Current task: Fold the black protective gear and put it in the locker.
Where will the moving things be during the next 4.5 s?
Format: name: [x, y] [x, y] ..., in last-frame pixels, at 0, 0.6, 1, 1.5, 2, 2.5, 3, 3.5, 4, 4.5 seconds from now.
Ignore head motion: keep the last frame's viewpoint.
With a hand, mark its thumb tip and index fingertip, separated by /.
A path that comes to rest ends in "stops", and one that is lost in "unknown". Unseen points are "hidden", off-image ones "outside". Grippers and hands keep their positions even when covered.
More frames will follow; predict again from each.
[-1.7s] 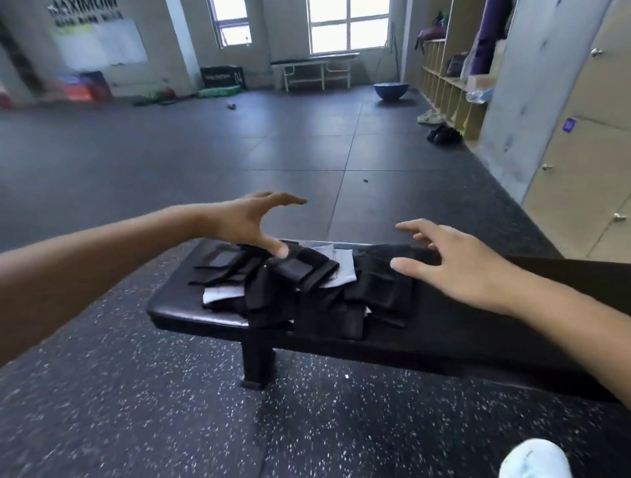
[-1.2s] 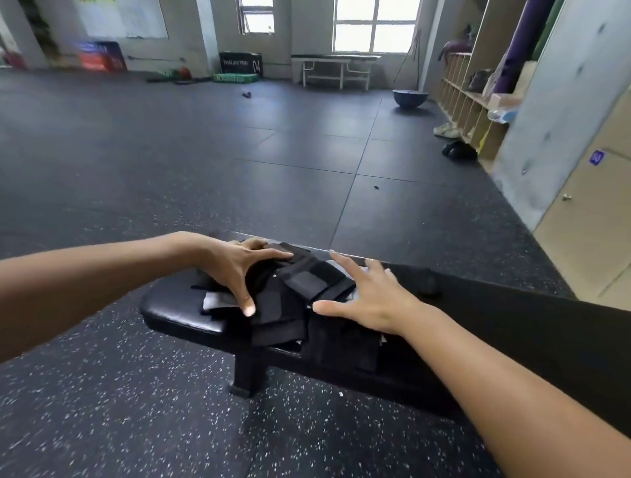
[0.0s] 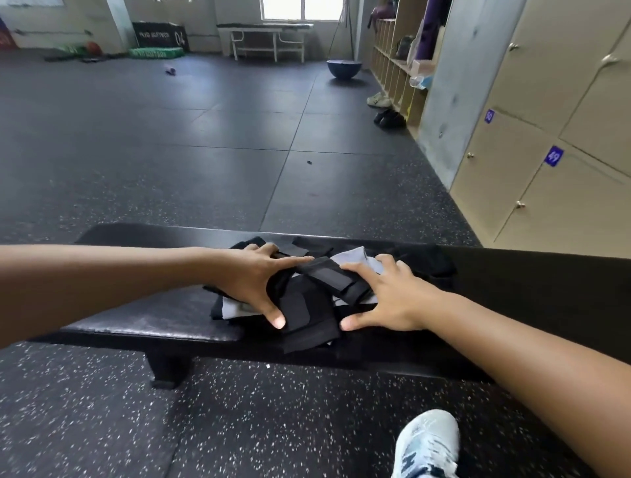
pile of black and white protective gear: [330, 292] [489, 303] [571, 308] outside outside stops
black wrist wrap: [335, 277] [484, 288] [568, 294] [624, 301] outside [618, 296] outside outside outside hidden
black wrist wrap: [308, 246] [443, 256] [513, 261] [554, 266] [579, 273] [554, 269] [551, 259] outside outside outside
black wrist wrap: [309, 315] [478, 326] [570, 330] outside outside stops
white fabric sleeve (towel): [240, 309] [396, 314] [475, 317] [526, 326] [523, 324] [523, 324] [523, 324] [523, 324] hidden hidden
left hand: [285, 326]/[315, 252] [443, 336]/[453, 262] [530, 338]/[525, 266] [592, 348]/[574, 271] [599, 304]/[565, 265] [567, 257]/[525, 254] [564, 255]/[531, 250] outside outside outside
right hand: [340, 325]/[345, 263] [500, 336]/[485, 273] [588, 339]/[563, 278] outside/[629, 281] outside [613, 297]/[620, 274] [625, 292]/outside outside outside unknown

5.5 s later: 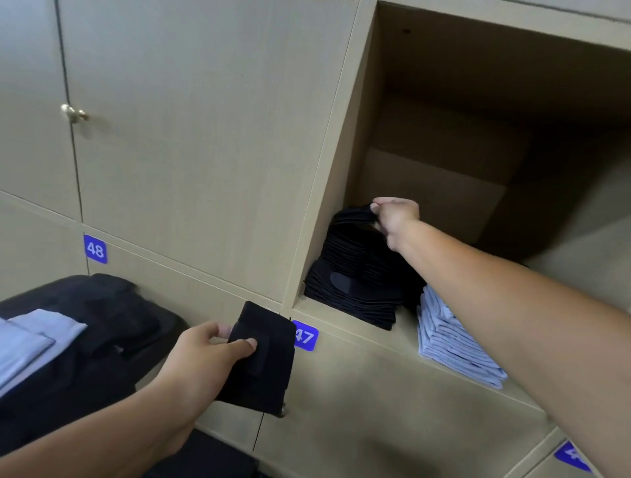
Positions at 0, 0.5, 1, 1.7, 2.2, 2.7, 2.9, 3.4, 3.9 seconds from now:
black wrist wrap: [355, 214] [351, 222] [349, 226] stops
black wrist wrap: [258, 359] [244, 356] [236, 358] [249, 347] [303, 309] [393, 226] [407, 224] [396, 229] [392, 239]
left hand: [254, 345]/[251, 347] [240, 342]/[236, 342] [231, 343]/[228, 344] [241, 332]/[240, 332] [273, 351]/[260, 355] [278, 388]/[272, 365] [284, 389]/[278, 367] [292, 400]/[280, 373] [281, 392]/[273, 370]
right hand: [373, 213]/[368, 202] [370, 219]/[366, 211] [357, 230]/[371, 226] [270, 331]/[281, 306] [323, 303]/[318, 295] [411, 214]/[406, 205] [424, 213]/[421, 205] [418, 229]/[412, 222] [406, 244]/[407, 238]

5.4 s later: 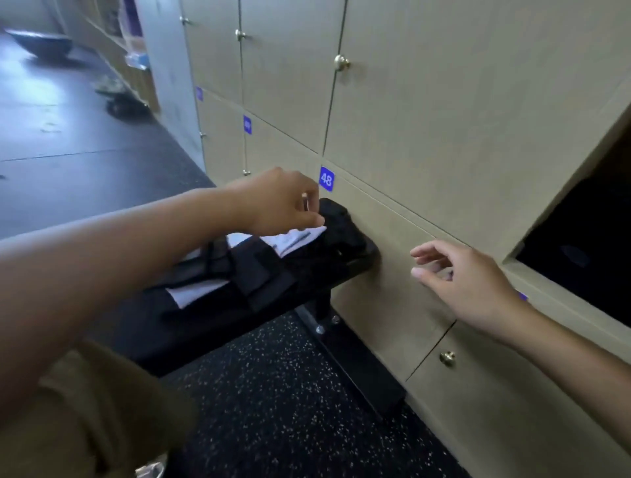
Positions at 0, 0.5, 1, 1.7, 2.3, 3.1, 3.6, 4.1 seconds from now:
black wrist wrap: [261, 272] [261, 272] [258, 272] [271, 250] [329, 240] [498, 247] outside outside
black wrist wrap: [195, 268] [195, 268] [190, 270] [188, 265] [221, 249] [397, 241] [462, 255] [478, 270]
black wrist wrap: hidden [215, 254] [216, 256] [211, 249] [251, 231] [421, 252] [488, 276] hidden
left hand: [323, 219]/[311, 219] [198, 254]/[206, 229] [197, 267]/[199, 243] [195, 267]/[192, 239] [231, 249]/[242, 207] [423, 221]/[402, 209] [495, 235]/[469, 227] [507, 244]/[485, 240]
right hand: [413, 269]/[410, 259] [303, 266]/[305, 254] [260, 273]/[278, 250] [284, 254]/[286, 253] [341, 242]/[339, 244] [509, 253]/[504, 247] outside outside

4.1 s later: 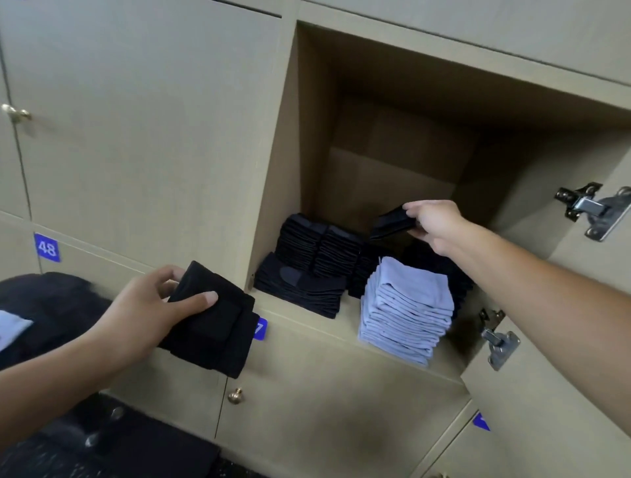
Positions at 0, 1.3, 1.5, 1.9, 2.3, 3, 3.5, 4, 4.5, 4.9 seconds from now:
black wrist wrap: [392, 224] [376, 250] stops
black wrist wrap: [210, 319] [202, 326] [206, 324] [209, 318] [195, 309] [198, 320] [326, 245] [319, 211] [304, 216] [307, 213]
black wrist wrap: hidden hidden hidden hidden [211, 322] [194, 331] [197, 317] [201, 326] [188, 332] [179, 330]
left hand: [217, 293]/[204, 293] [214, 299]/[201, 297] [215, 297]/[201, 297] [209, 292]/[201, 291] [191, 280]/[186, 279] [190, 270]/[202, 287] [194, 271]/[187, 295] [199, 282]/[194, 306] [188, 284]/[178, 312] [176, 281]/[165, 307]
right hand: [409, 217]/[401, 208] [399, 240]/[403, 237] [391, 223]/[394, 226] [248, 258]/[254, 276] [222, 313]/[241, 281] [206, 308]/[221, 305] [333, 238]/[344, 229] [335, 214]/[328, 203] [317, 215]/[317, 208] [321, 213]/[322, 207]

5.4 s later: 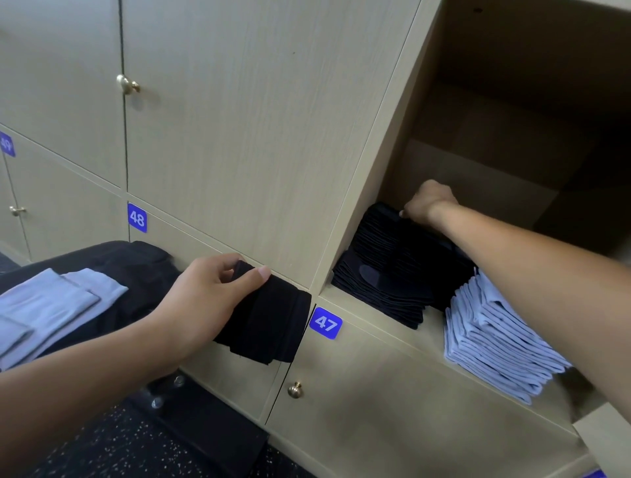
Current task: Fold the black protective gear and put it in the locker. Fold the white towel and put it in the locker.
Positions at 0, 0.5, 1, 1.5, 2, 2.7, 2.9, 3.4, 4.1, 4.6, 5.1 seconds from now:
black wrist wrap: [266, 315] [271, 312] [321, 324] [336, 323] [372, 314] [456, 224] [444, 230] [432, 239] [432, 237] [432, 237] hidden
left hand: [270, 264]/[256, 290] [271, 256]/[255, 280] [312, 301]/[312, 306] [287, 307]/[286, 295] [303, 298]/[299, 302] [315, 320]/[309, 324] [313, 318]/[304, 324] [305, 323]/[299, 323] [284, 316]/[276, 313] [228, 291]/[218, 296] [87, 278]/[77, 285]
right hand: [401, 210]/[417, 204] [348, 245]/[349, 258] [343, 306]/[326, 307] [339, 322]/[363, 310] [369, 306]/[363, 288] [469, 227]/[462, 216] [455, 232]/[453, 224] [438, 238]/[445, 237] [427, 226]/[431, 231] [336, 293]/[331, 294] [245, 338]/[246, 329]

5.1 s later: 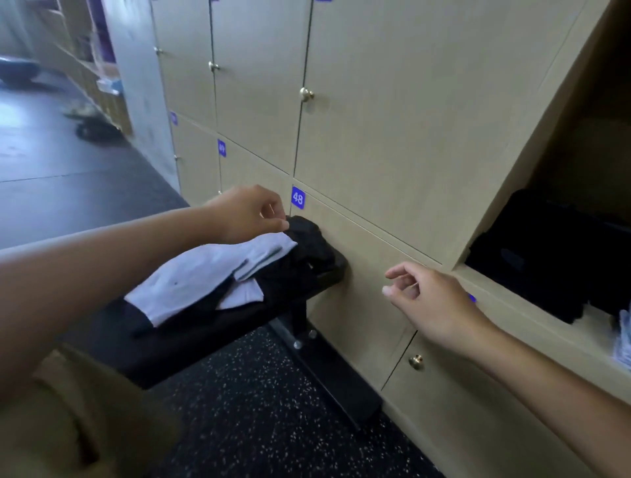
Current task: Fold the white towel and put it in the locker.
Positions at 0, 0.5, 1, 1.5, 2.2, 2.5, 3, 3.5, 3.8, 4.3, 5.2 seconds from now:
white fabric sleeve (towel): [187, 279] [187, 279] [178, 282] [236, 257] [335, 264] [362, 264] [387, 239] [389, 237] [394, 249] [397, 260] [463, 276]
left hand: [286, 224]/[281, 228] [214, 269]/[225, 246] [220, 263]/[218, 244] [255, 229]/[255, 219] [321, 246]/[326, 204] [360, 306]/[373, 236] [414, 296]/[383, 211] [378, 233]/[379, 255] [344, 225]/[341, 244] [350, 239]/[334, 240] [450, 240]/[449, 254]
right hand: [386, 285]/[385, 279] [336, 287]/[336, 278] [310, 285]/[310, 274] [277, 272]/[286, 241] [356, 239]/[349, 243] [379, 227]/[356, 235] [412, 204]/[374, 210] [418, 241]/[415, 239] [442, 249]/[436, 248] [442, 245]/[439, 243] [468, 244]/[465, 255]

